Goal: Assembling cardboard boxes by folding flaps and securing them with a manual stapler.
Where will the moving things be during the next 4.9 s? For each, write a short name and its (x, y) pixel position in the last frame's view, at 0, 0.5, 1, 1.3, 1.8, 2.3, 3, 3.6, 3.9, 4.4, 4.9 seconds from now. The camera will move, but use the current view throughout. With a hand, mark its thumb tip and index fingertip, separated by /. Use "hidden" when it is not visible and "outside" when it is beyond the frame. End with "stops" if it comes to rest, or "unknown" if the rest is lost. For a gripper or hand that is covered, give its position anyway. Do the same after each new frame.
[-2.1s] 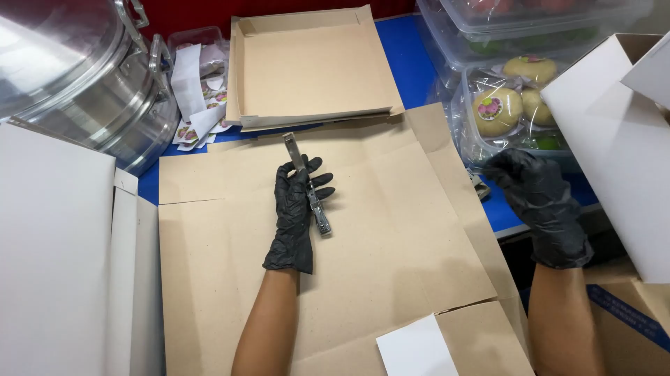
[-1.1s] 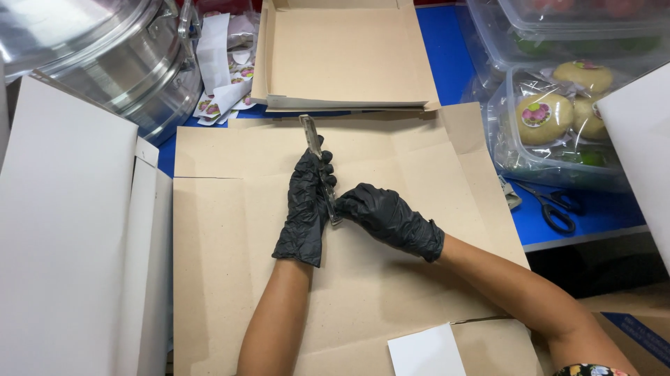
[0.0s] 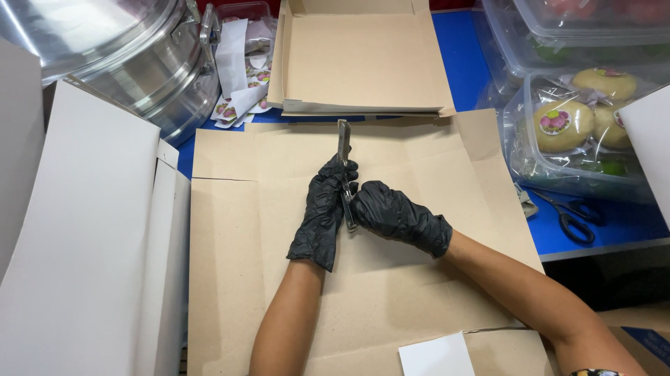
metal stapler: (345, 178) (353, 180) (352, 178) (344, 180) (350, 177) (350, 176) (366, 177) (388, 167) stops
left hand: (347, 167)/(349, 156) (351, 166)/(356, 158) (358, 171)/(356, 155) (341, 164)/(345, 154) (345, 161)/(347, 154) (364, 173)/(352, 155) (377, 204)/(372, 158) (378, 200)/(380, 170) (380, 192)/(381, 170) (374, 187)/(385, 180) (376, 191)/(385, 171)
right hand: (345, 220)/(346, 203) (357, 221)/(361, 205) (350, 219)/(354, 206) (361, 205)/(371, 197) (362, 224)/(358, 215) (354, 219)/(358, 209) (364, 211)/(377, 193) (372, 197)/(377, 170) (372, 197)/(378, 168) (392, 197)/(399, 182) (382, 190)/(385, 183)

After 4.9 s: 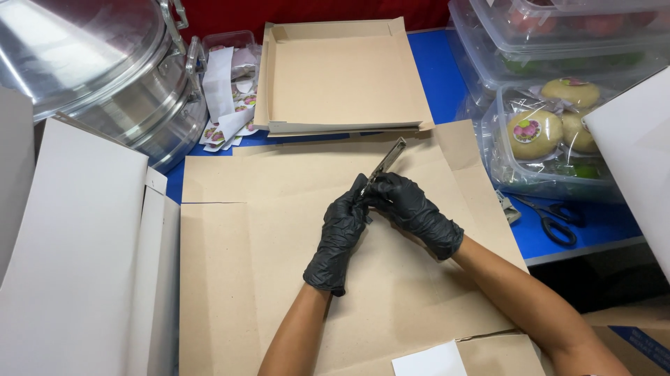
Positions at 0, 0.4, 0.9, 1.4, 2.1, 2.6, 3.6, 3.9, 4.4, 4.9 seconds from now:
left hand: (360, 204)/(368, 185) (362, 205)/(367, 182) (363, 193)/(373, 186) (366, 198)/(368, 189) (360, 205)/(366, 184) (362, 203)/(366, 183) (370, 207)/(368, 188) (370, 212)/(370, 190) (367, 211)/(368, 195) (371, 195)/(378, 188)
right hand: (366, 204)/(369, 196) (366, 202)/(372, 198) (370, 193)/(370, 185) (366, 202)/(364, 193) (366, 199)/(368, 190) (367, 202)/(368, 197) (358, 207)/(367, 203) (362, 208)/(370, 204) (369, 199)/(375, 197) (374, 162)/(373, 151)

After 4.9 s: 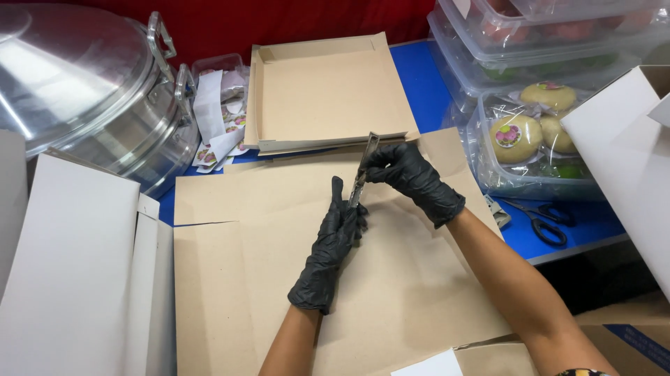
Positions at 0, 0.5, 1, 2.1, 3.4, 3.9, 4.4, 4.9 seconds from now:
metal stapler: (359, 185) (335, 201) (328, 209) (304, 206) (305, 205) stops
strip of staples: (360, 227) (360, 227) (360, 227) (360, 222) (370, 210) (365, 217) (328, 221) (323, 216)
left hand: (359, 206)/(366, 199) (333, 196)/(336, 188) (332, 213)/(330, 197) (311, 203)/(309, 187) (310, 205)/(307, 185) (308, 201)/(305, 185) (308, 203)/(297, 187) (315, 207)/(300, 185)
right hand: (360, 174)/(358, 164) (337, 203)/(331, 189) (327, 200)/(318, 191) (361, 231)/(360, 219) (372, 216)/(369, 203) (369, 224)/(375, 217) (325, 225)/(328, 218) (320, 223)/(326, 216)

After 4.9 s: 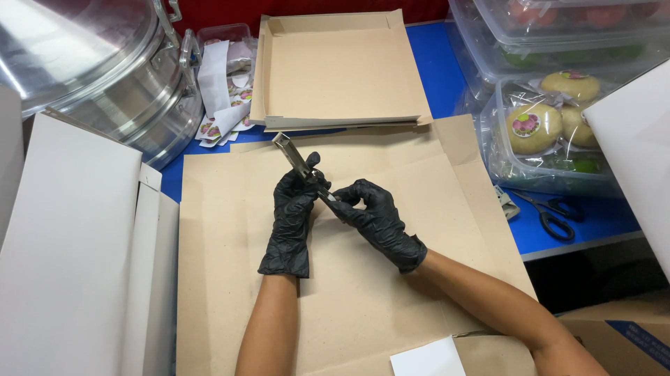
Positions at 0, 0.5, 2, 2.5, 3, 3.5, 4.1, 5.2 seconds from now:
metal stapler: (313, 181) (315, 181) (307, 151) (311, 150) stops
strip of staples: (332, 197) (330, 197) (354, 187) hidden hidden hidden (328, 166) (348, 165)
left hand: (323, 187)/(309, 164) (321, 188)/(307, 165) (312, 154)/(297, 135) (315, 155)/(303, 139) (316, 154)/(305, 138) (319, 154)/(307, 136) (322, 155)/(312, 139) (317, 154)/(306, 138)
right hand: (328, 205)/(334, 198) (326, 205)/(332, 197) (359, 190)/(359, 183) (332, 170)/(335, 162) (334, 175)/(337, 169) (332, 175)/(332, 168) (327, 174)/(330, 165) (344, 176)/(347, 161)

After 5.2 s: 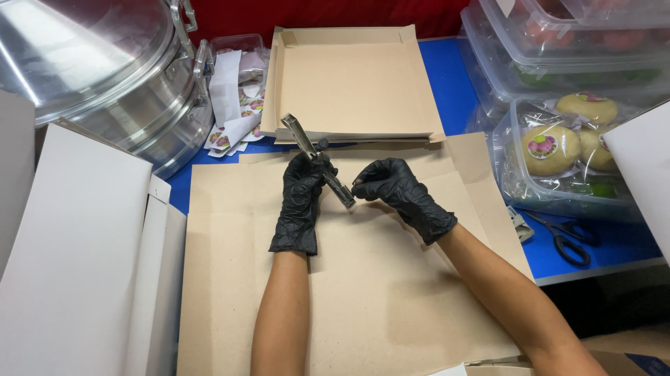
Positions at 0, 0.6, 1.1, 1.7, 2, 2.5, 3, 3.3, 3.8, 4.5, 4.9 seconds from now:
strip of staples: (356, 183) (354, 178) (361, 179) (369, 179) (358, 180) (337, 182) (338, 181) (340, 184) (341, 184) (343, 184) (341, 176)
left hand: (324, 169)/(314, 153) (326, 171)/(316, 153) (325, 168)/(314, 151) (324, 169)/(311, 153) (325, 170)/(313, 152) (334, 169)/(324, 150) (334, 168)/(326, 150) (337, 170)/(328, 150) (333, 170)/(322, 150) (335, 172)/(327, 151) (338, 169)/(329, 150)
right hand: (351, 193)/(355, 178) (348, 193)/(351, 177) (378, 200)/(363, 181) (365, 189)/(371, 184) (337, 191)/(340, 185) (336, 194)/(342, 185) (337, 191)/(340, 184) (343, 192)/(344, 186) (345, 191)/(345, 181) (338, 191)/(342, 180) (339, 180)/(342, 171)

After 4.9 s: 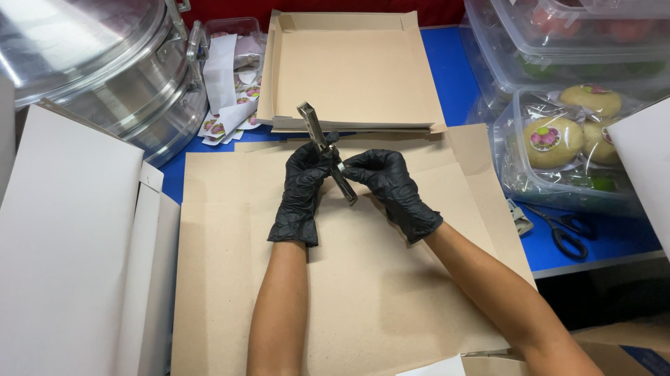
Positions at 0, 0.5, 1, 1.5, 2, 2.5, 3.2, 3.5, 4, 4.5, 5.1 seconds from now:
right hand: (339, 170)/(342, 160) (338, 171)/(335, 165) (347, 180)/(342, 170) (341, 174)/(341, 164) (342, 179)/(344, 170) (336, 183)/(340, 173) (343, 179)/(338, 165) (342, 185)/(336, 169) (340, 190)/(342, 173) (336, 189)/(342, 176) (345, 179)/(346, 158)

